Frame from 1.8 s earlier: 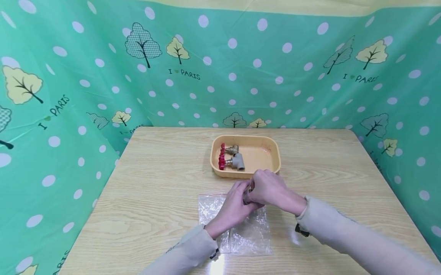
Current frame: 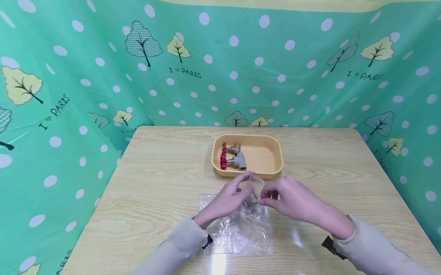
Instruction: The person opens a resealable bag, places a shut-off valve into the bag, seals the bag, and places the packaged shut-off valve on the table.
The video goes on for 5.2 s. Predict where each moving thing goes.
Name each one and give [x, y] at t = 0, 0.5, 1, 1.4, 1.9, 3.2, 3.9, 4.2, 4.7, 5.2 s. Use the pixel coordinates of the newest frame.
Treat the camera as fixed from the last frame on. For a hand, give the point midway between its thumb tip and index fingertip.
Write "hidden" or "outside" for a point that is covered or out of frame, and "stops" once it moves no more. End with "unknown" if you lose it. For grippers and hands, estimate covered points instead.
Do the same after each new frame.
left hand: [253, 180] [250, 180] [244, 182] [246, 190] [244, 190] [242, 192] [243, 192] [244, 193] stops
right hand: [258, 206] [258, 205] [265, 201] [270, 199] [273, 196] [247, 192] [249, 193] [251, 195] stops

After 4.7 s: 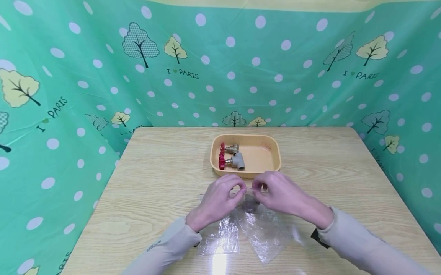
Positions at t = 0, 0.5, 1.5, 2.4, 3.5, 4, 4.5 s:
left hand: [243, 192] [245, 192] [245, 191] [246, 191] [245, 191] [249, 191] [252, 191]
right hand: [252, 195] [252, 194] [259, 195] [264, 195] [270, 198] [267, 196] [256, 194]

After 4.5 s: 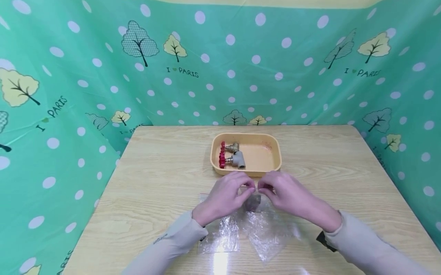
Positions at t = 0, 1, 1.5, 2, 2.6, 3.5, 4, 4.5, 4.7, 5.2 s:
shut-off valve with red handwheel: [253, 202] [253, 201] [253, 201] [255, 201] [266, 196] [285, 190] [291, 186] [295, 179] [294, 176] [293, 169]
clear resealable plastic bag: [254, 199] [253, 198] [253, 198] [255, 197] [267, 192] [286, 186] [292, 182] [297, 175] [296, 173] [296, 165]
left hand: [252, 190] [241, 189] [242, 190] [239, 183] [242, 195] stops
right hand: [256, 193] [254, 194] [254, 195] [256, 193] [270, 188] [291, 183] [299, 178] [304, 169] [304, 166] [303, 159]

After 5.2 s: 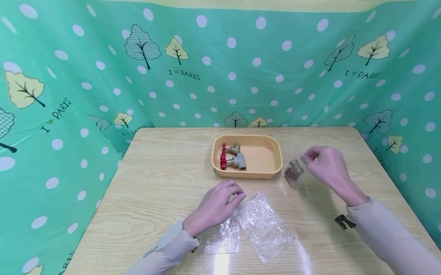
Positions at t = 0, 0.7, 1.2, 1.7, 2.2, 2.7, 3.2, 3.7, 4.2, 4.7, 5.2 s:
shut-off valve with red handwheel: [294, 170] [295, 162] [293, 160] stops
clear resealable plastic bag: [296, 167] [297, 159] [297, 157] stops
left hand: [243, 198] [243, 198] [242, 198] [242, 199] [243, 199] [244, 199] [241, 200] [239, 207] [234, 213] stops
right hand: [304, 160] [304, 150] [302, 147] [303, 146] [302, 144] [301, 140] [304, 141] [291, 156] [269, 184] [257, 195] [256, 198]

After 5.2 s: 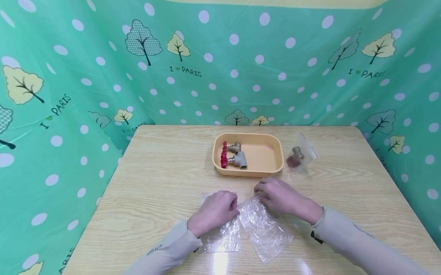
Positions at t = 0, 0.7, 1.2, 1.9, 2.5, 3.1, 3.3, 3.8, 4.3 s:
clear resealable plastic bag: [264, 226] [265, 227] [265, 225] [262, 221] [265, 218] [269, 215] [269, 213] [270, 212] [269, 203]
left hand: [233, 215] [238, 214] [241, 215] [243, 219] [248, 224] [249, 225] [247, 228] [250, 222] [253, 207]
right hand: [257, 197] [264, 199] [267, 199] [270, 200] [275, 198] [280, 194] [281, 193] stops

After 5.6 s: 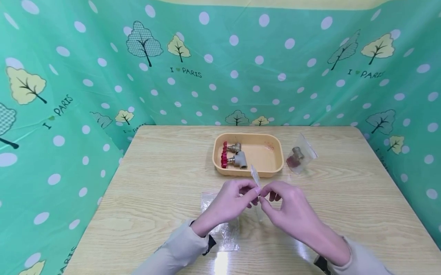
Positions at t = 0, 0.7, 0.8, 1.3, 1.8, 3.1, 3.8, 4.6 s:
clear resealable plastic bag: [258, 193] [257, 194] [257, 194] [256, 195] [255, 195] [252, 201] [250, 205] [255, 202]
left hand: [260, 193] [256, 194] [255, 195] [256, 196] [254, 197] [248, 197] [240, 196] [261, 198]

